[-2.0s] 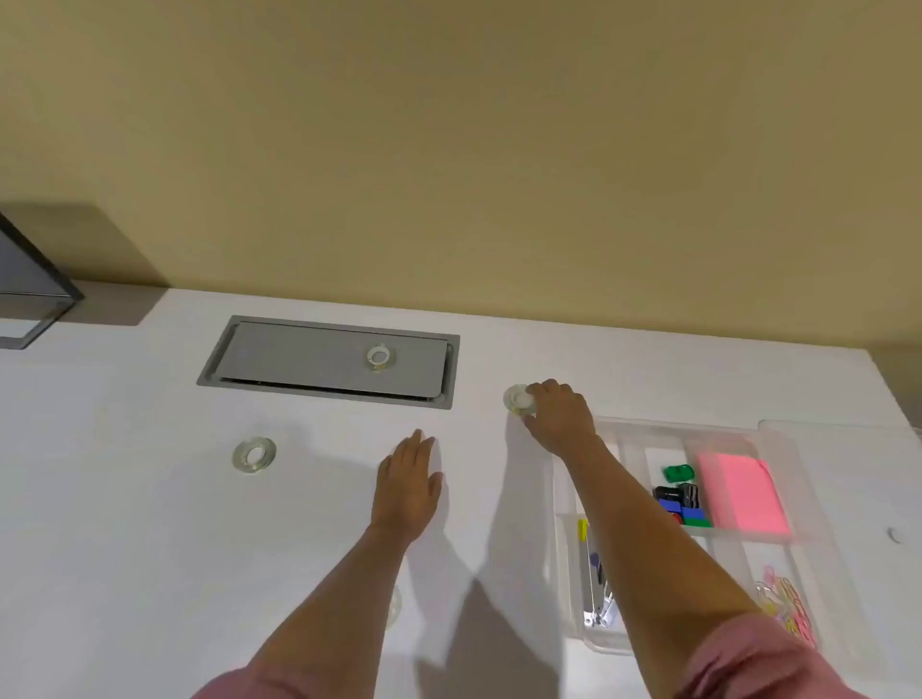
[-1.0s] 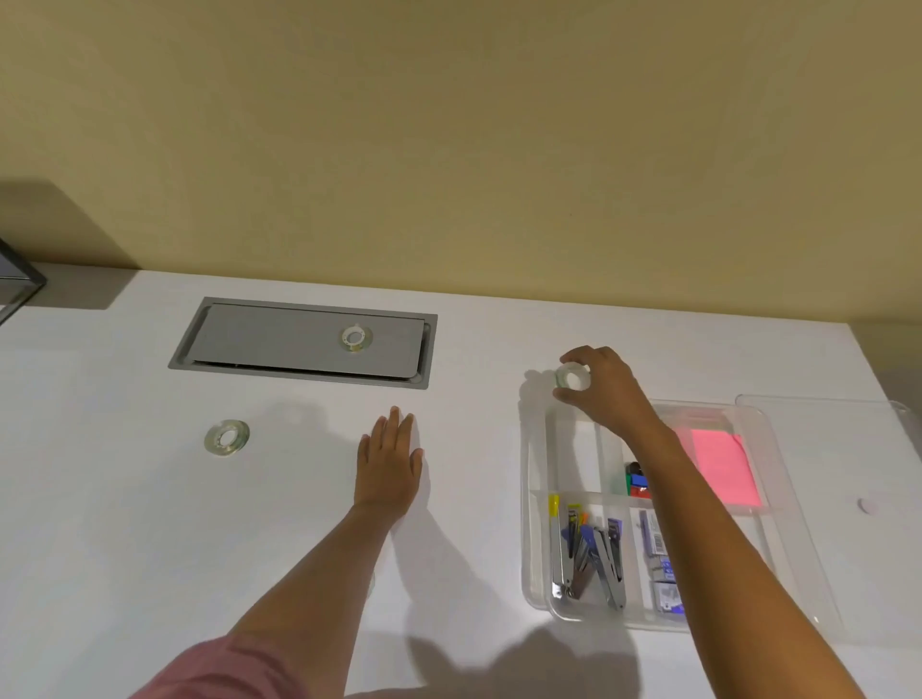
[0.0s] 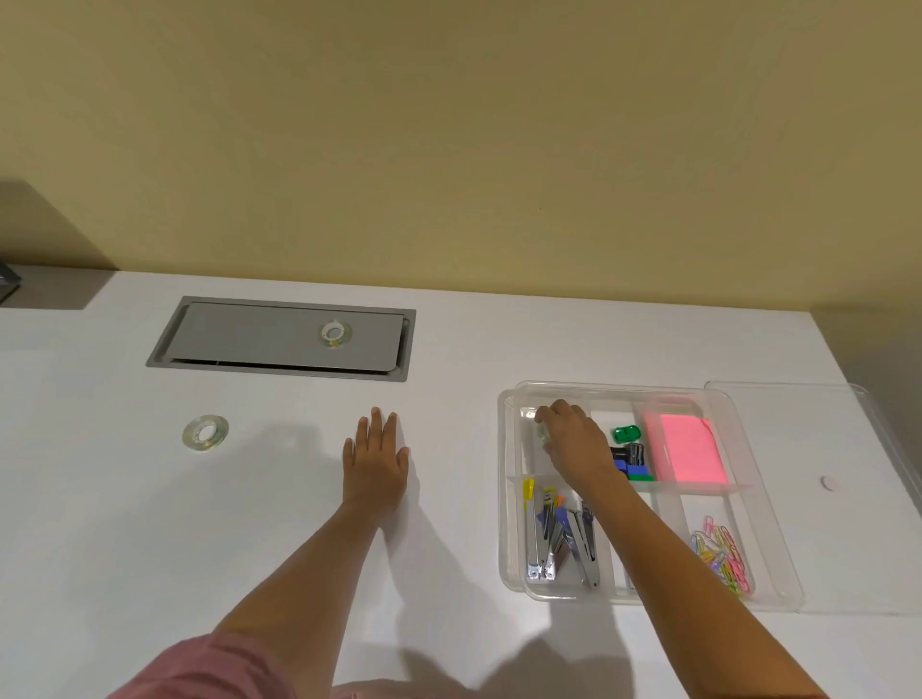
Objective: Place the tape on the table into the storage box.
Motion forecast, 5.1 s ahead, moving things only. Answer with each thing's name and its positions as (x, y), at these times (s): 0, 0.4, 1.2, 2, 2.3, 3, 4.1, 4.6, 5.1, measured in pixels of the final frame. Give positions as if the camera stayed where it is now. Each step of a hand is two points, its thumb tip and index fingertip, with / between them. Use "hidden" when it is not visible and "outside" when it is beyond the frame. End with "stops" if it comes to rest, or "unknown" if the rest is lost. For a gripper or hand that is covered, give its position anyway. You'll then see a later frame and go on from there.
clear tape roll: (545, 429) (566, 430) stops
clear tape roll: (334, 333) (334, 333) (334, 333) (340, 332) (380, 343) (556, 430) stops
left hand: (403, 448)/(389, 428) (402, 447)/(387, 413) (364, 415)/(348, 388) (341, 395)/(325, 367) (333, 400)/(325, 378) (373, 451)/(356, 416) (384, 462)/(366, 425) (368, 472)/(363, 438) (311, 515)/(312, 481)
right hand: (552, 437)/(542, 414) (556, 414)/(551, 396) (404, 359)/(399, 340) (335, 340)/(341, 312) (374, 357)/(380, 324) (555, 448)/(556, 412) (576, 477)/(564, 444) (532, 469)/(528, 439) (400, 514)/(404, 482)

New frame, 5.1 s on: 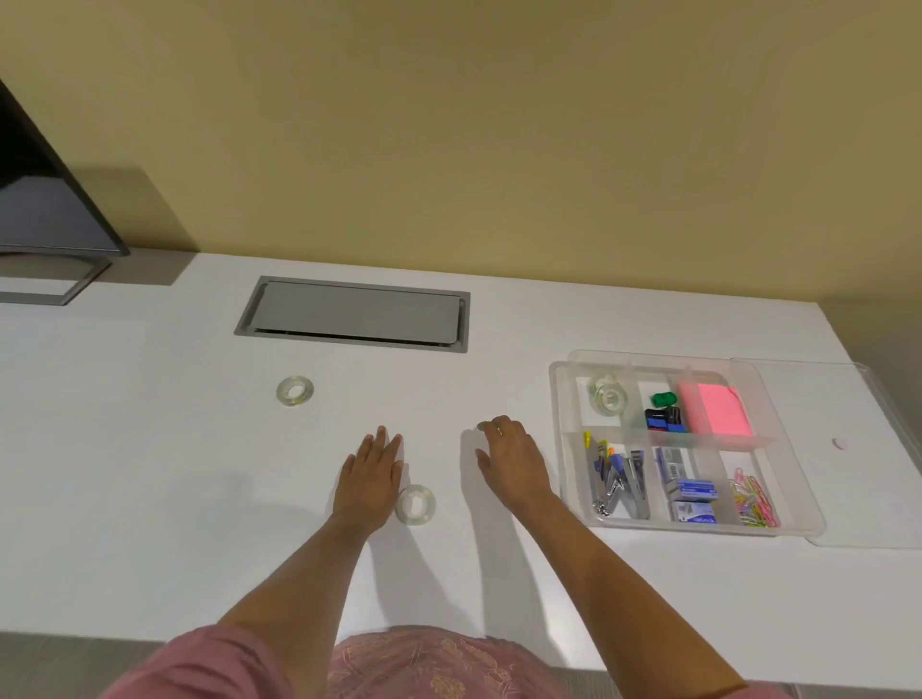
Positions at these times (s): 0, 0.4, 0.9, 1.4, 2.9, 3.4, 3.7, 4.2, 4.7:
clear tape roll: (415, 504) (414, 498) (416, 490) (535, 393) (592, 384) stops
left hand: (401, 458)/(394, 432) (361, 488)/(367, 450) (362, 487)/(362, 454) (403, 468)/(393, 436) (448, 440)/(436, 407) (416, 440)/(410, 410) (342, 442)/(347, 418) (234, 428)/(252, 401) (222, 401)/(240, 378)
right hand: (478, 457)/(479, 431) (398, 508)/(414, 470) (409, 501)/(410, 466) (533, 405)/(538, 371) (595, 392)/(598, 375) (550, 367)/(551, 348) (447, 380)/(450, 362) (317, 378)/(327, 356) (278, 404)/(291, 364)

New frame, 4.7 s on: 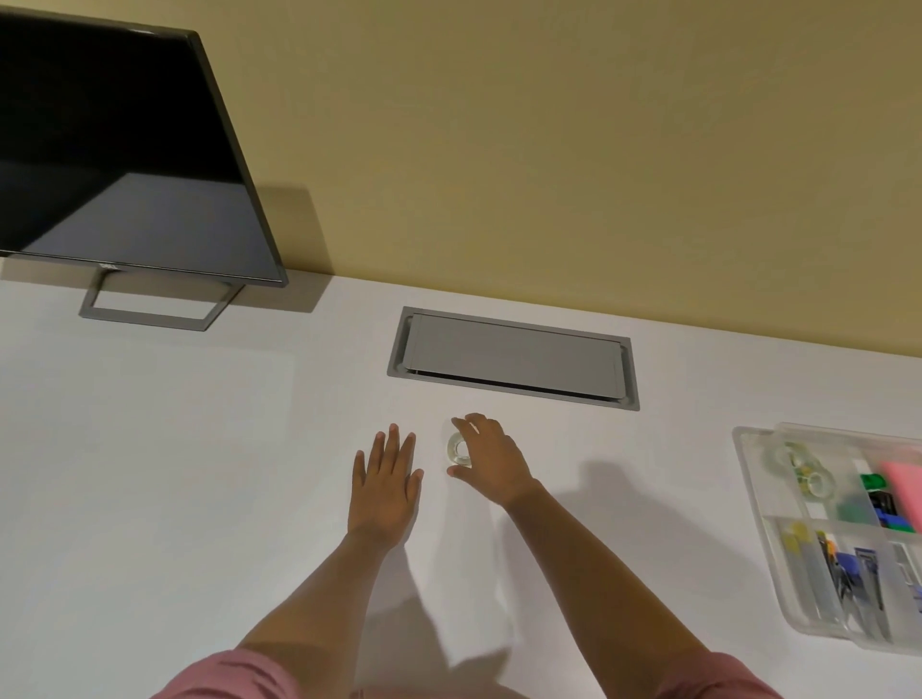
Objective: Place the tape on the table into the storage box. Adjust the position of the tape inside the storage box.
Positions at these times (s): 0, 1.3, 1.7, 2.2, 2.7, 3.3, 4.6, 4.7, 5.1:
clear tape roll: (460, 448) (753, 443) (810, 481) (774, 488) stops
left hand: (415, 469)/(404, 430) (603, 517)/(579, 476) (690, 532)/(647, 489) (682, 532)/(657, 490) (730, 505)/(718, 483) (833, 476)/(829, 452) (821, 521)/(825, 509) (813, 525)/(822, 514) (794, 479)/(783, 476)
right hand: (449, 464)/(457, 417) (772, 465)/(778, 431) (838, 502)/(837, 472) (827, 493)/(816, 474) (860, 496)/(847, 479) (887, 478)/(868, 461) (835, 498)/(840, 487) (838, 483)/(833, 476) (886, 484)/(888, 475)

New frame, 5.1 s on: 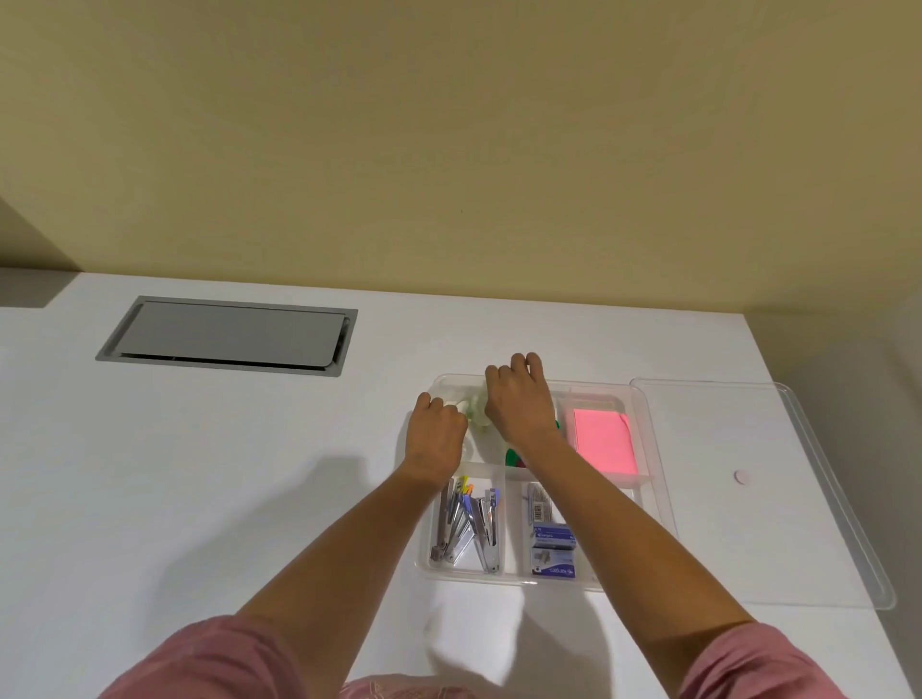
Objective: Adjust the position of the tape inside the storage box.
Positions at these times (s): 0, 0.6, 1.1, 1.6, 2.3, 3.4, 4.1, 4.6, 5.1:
left hand: (448, 427)/(448, 426) (444, 434)/(450, 432) (438, 432)/(449, 432) (447, 433)/(466, 425) (458, 413)/(456, 419) (456, 415)/(460, 406) (468, 417)/(463, 405) (466, 415)/(462, 404) (457, 415)/(459, 405)
right hand: (518, 423)/(510, 414) (509, 444)/(505, 432) (510, 476)/(498, 460) (495, 432)/(482, 427) (499, 416)/(494, 415) (502, 410)/(495, 403) (492, 410)/(488, 398) (483, 420)/(485, 394) (487, 416)/(485, 393)

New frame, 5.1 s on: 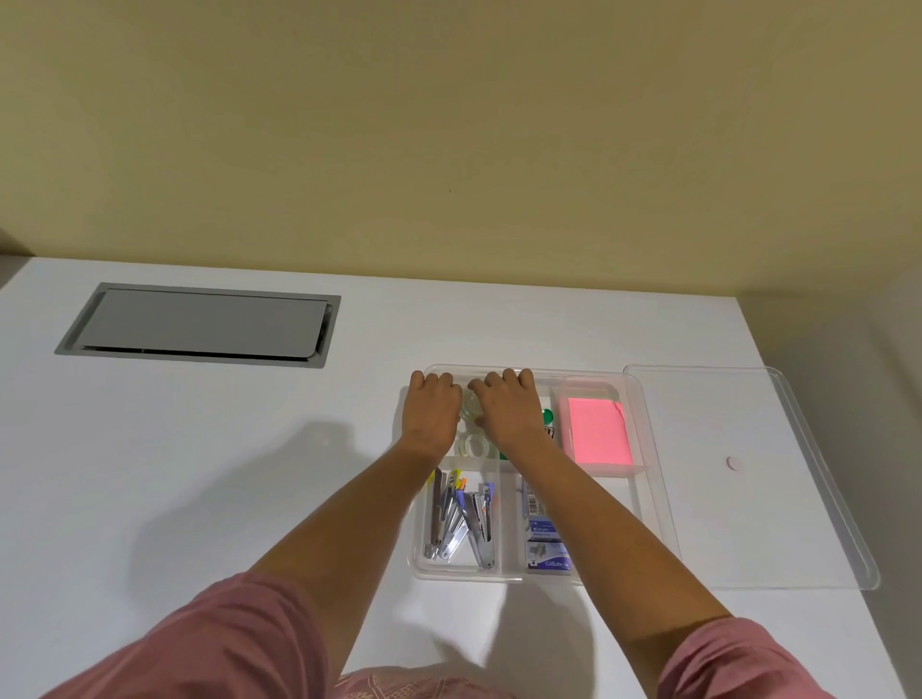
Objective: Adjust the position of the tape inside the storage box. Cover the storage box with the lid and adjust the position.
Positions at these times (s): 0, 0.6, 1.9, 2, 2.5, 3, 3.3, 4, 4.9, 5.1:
left hand: (449, 406)/(450, 396) (447, 418)/(448, 415) (449, 413)/(452, 408) (449, 413)/(454, 409) (445, 415)/(450, 408) (445, 412)/(451, 409) (446, 413)/(451, 413) (440, 435)/(442, 420) (709, 453)/(704, 431) (728, 462)/(717, 448)
right hand: (480, 407)/(478, 383) (483, 425)/(481, 413) (478, 418)/(471, 407) (477, 421)/(468, 409) (480, 423)/(473, 413) (492, 416)/(486, 410) (492, 427)/(487, 414) (504, 431)/(495, 412) (789, 464)/(799, 439) (825, 471)/(845, 454)

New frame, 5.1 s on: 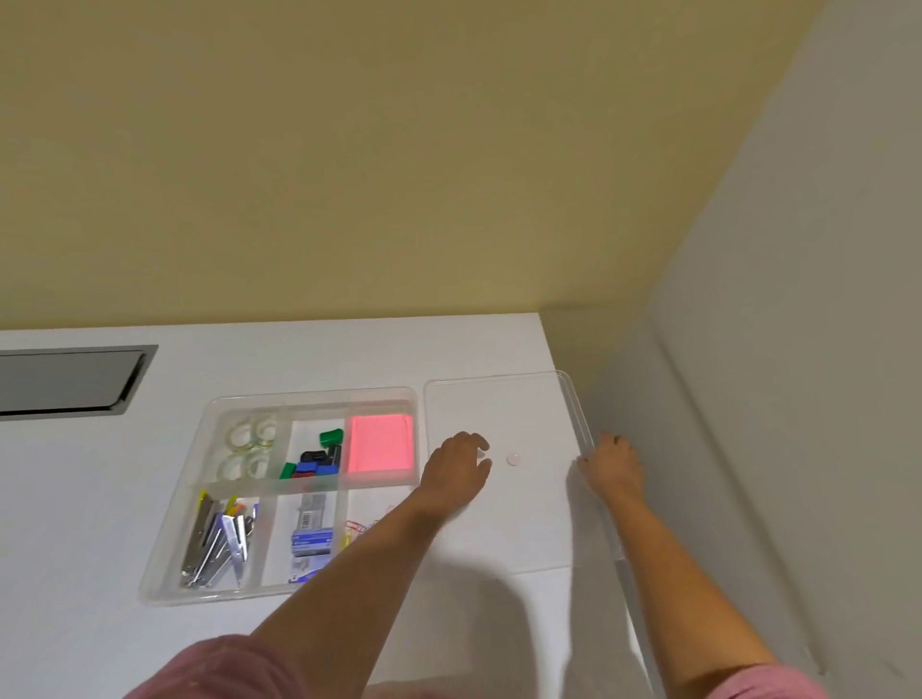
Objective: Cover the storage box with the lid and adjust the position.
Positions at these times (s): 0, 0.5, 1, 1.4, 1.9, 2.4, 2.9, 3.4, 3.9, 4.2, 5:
clear plastic lid: (513, 460) (514, 452) (502, 348) (399, 328) (321, 423) (314, 475) (326, 479) (328, 482) (329, 484) (327, 481) (319, 472)
left hand: (485, 456)/(485, 445) (485, 428)/(489, 435) (382, 294)/(436, 318) (291, 357)/(311, 324) (191, 382)/(208, 414) (177, 416)/(188, 407) (190, 408)/(203, 418) (200, 397)/(211, 417) (209, 396)/(209, 420) (207, 394)/(214, 419) (169, 499)/(178, 506)
right hand: (584, 455)/(606, 438) (610, 436)/(613, 434) (554, 348)/(538, 311) (441, 381)/(445, 362) (429, 367)/(440, 355) (413, 415)/(420, 390) (416, 399)/(421, 396) (410, 384)/(420, 409) (413, 384)/(413, 410) (413, 385)/(404, 401) (414, 477)/(423, 475)

